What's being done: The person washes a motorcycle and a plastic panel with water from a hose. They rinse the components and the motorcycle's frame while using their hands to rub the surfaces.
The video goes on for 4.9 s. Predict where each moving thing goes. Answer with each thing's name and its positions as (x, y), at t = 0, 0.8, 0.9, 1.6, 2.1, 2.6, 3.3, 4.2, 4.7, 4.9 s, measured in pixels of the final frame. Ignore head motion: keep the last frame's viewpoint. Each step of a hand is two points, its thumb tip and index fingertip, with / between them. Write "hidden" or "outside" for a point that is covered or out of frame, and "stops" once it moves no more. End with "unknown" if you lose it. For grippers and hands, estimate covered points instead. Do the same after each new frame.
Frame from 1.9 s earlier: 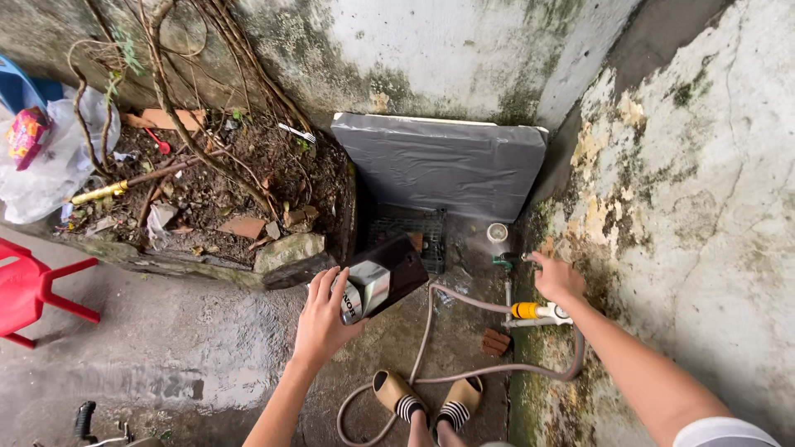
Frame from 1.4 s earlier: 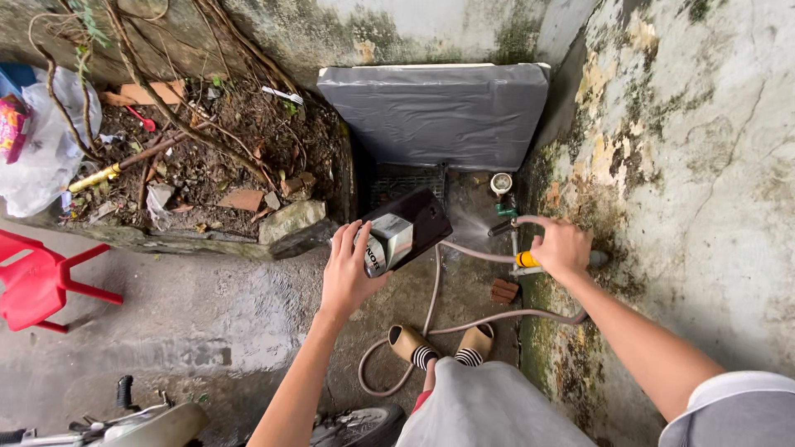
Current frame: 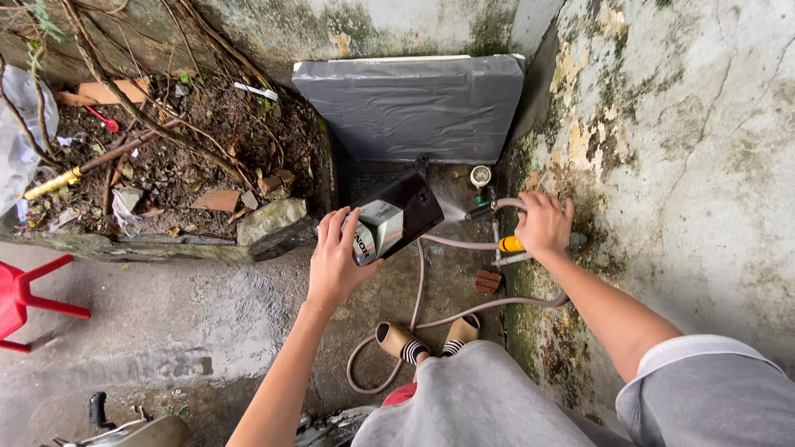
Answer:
dark plastic Honda panel with silver emblem: (391, 220) (394, 216) (395, 217) (423, 227) (377, 275) outside outside outside outside outside
left hand: (376, 267)/(357, 212) (374, 263)/(362, 208) (377, 261)/(365, 207) (404, 270)/(396, 214) (376, 322)/(353, 269) outside outside outside outside outside
right hand: (520, 214)/(520, 196) (541, 194)/(560, 190) (545, 194)/(564, 191) (540, 184)/(561, 182) (427, 289)/(370, 235) (314, 432)/outside outside outside outside outside

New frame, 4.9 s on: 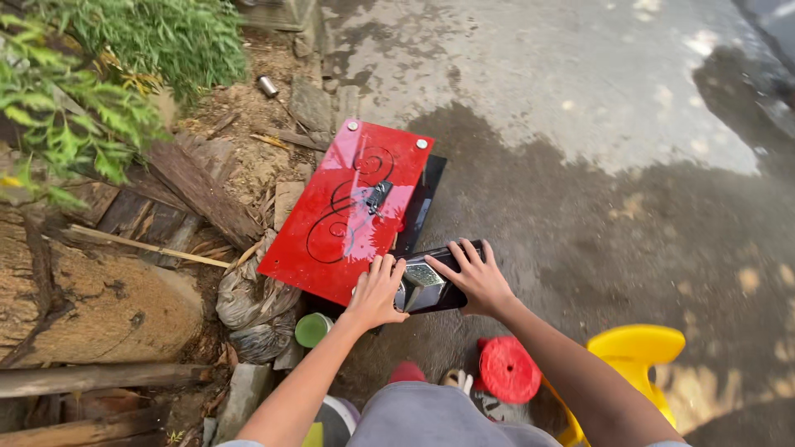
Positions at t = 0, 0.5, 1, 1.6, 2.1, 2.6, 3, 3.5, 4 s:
dark plastic Honda panel with silver emblem: (430, 281) (430, 174) (404, 115) (360, 163) (359, 177) (357, 183) (357, 183) (357, 183) hidden
left hand: (403, 319)/(401, 263) (420, 208)/(407, 165) (407, 146)/(382, 111) (369, 183)/(342, 168) (366, 196)/(342, 181) (365, 157)/(332, 149) (403, 113)/(368, 120) (496, 204)/(482, 254) outside
right hand: (468, 311)/(428, 258) (466, 192)/(427, 156) (438, 120)/(395, 101) (384, 159)/(348, 154) (381, 173)/(348, 168) (369, 143)/(338, 130) (386, 101)/(346, 95) (420, 181)/(377, 202) outside

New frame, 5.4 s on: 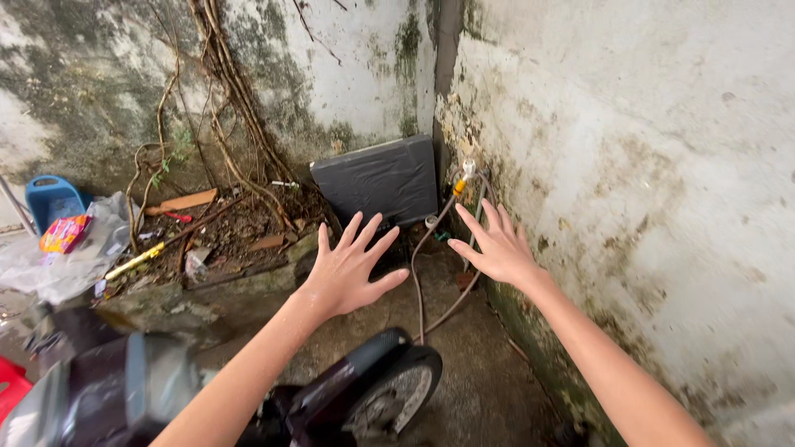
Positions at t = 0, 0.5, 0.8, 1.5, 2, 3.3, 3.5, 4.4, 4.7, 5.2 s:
hose with black spray nozzle: hidden hidden hidden (447, 157) (448, 165) (412, 127) (418, 135) (425, 155) stops
left hand: (408, 275)/(398, 234) (449, 173)/(439, 162) (472, 144)/(460, 141) (451, 140)/(438, 138) (444, 150)/(431, 152) (423, 130)/(408, 134) (428, 137)/(412, 143) (437, 154)/(423, 162) stops
right hand: (452, 240)/(458, 205) (479, 183)/(485, 172) (485, 143)/(489, 140) (460, 148)/(463, 152) (454, 163)/(459, 164) (441, 134)/(440, 138) (447, 151)/(450, 153) (456, 181)/(449, 179) stops

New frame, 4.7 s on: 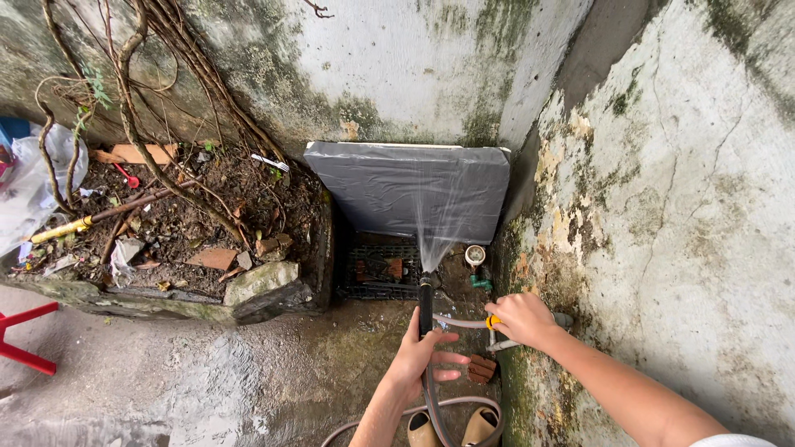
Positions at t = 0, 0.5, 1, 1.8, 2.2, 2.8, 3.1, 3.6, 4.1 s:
hose with black spray nozzle: (425, 308) (424, 306) (429, 306) (438, 303) (443, 306) (449, 305) (447, 304) (443, 319) (430, 311)
white tap handle: (522, 319) (522, 319) (519, 316) (520, 316) (519, 319) (521, 318) (520, 318) (540, 325) (540, 325)
left hand: (441, 328)/(426, 306) (442, 328)/(424, 305) (450, 331)/(436, 308) (457, 333)/(433, 307) (465, 333)/(449, 308) (467, 334)/(454, 308) (463, 333)/(453, 308) (458, 346)/(454, 325) (443, 337)/(441, 331)
right hand: (497, 322)/(490, 310) (497, 325)/(491, 312) (487, 319)/(499, 307) (487, 317)/(500, 306) (482, 330)/(492, 306) (485, 333)/(492, 305) (485, 335)/(492, 306) (466, 298)/(463, 300) (421, 264)/(422, 279)

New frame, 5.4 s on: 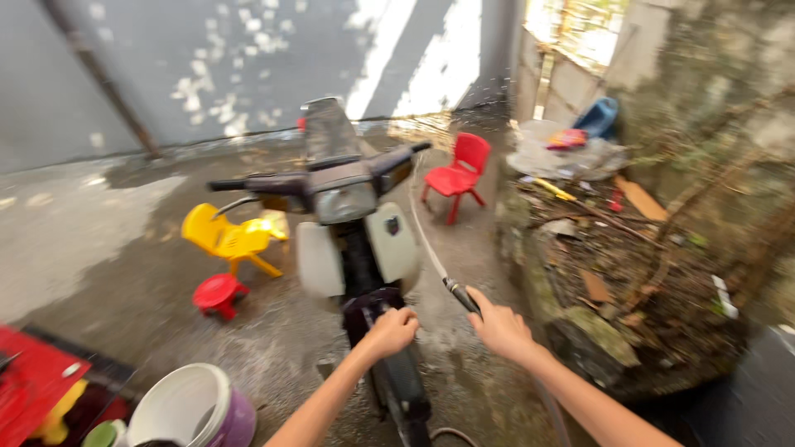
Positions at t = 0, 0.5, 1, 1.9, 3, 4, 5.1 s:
hose with black spray nozzle: (463, 297) (367, 279) (360, 287) (328, 301) (380, 259) (408, 283) (399, 329)
left hand: (418, 321)/(419, 320) (286, 310)/(288, 297) (301, 291)/(300, 276) (278, 321)/(276, 310) (320, 287)/(320, 275) (345, 300)/(344, 291) (326, 343)/(327, 334)
right hand: (471, 315)/(467, 290) (373, 289)/(370, 273) (367, 292)/(368, 280) (336, 302)/(334, 293) (385, 265)/(386, 257) (418, 286)/(413, 278) (401, 339)/(404, 326)

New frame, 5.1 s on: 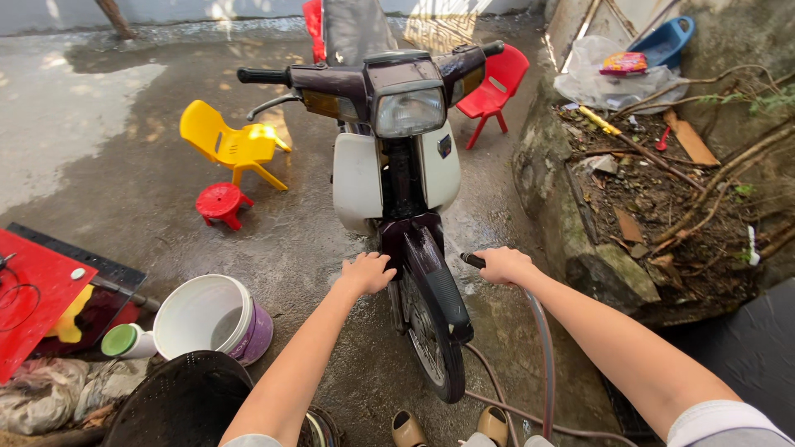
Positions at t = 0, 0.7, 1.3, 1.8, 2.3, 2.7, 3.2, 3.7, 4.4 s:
hose with black spray nozzle: (475, 261) (460, 258) (433, 281) (465, 324) (504, 313) (480, 302) (459, 180) (429, 35) (413, 74)
left hand: (393, 268)/(388, 258) (400, 271)/(396, 262) (396, 282)/(390, 274) (433, 311)/(422, 302) (456, 311)/(444, 301) (436, 289)/(425, 278) (395, 212)/(394, 199) (364, 79)/(362, 57) (370, 67)/(357, 63)
right hand: (480, 271)/(476, 257) (464, 264)/(462, 256) (432, 290)/(435, 277) (469, 335)/(461, 322) (514, 325)/(504, 315) (491, 314)/(479, 303) (465, 199)/(458, 181) (443, 48)/(440, 44) (422, 79)/(418, 70)

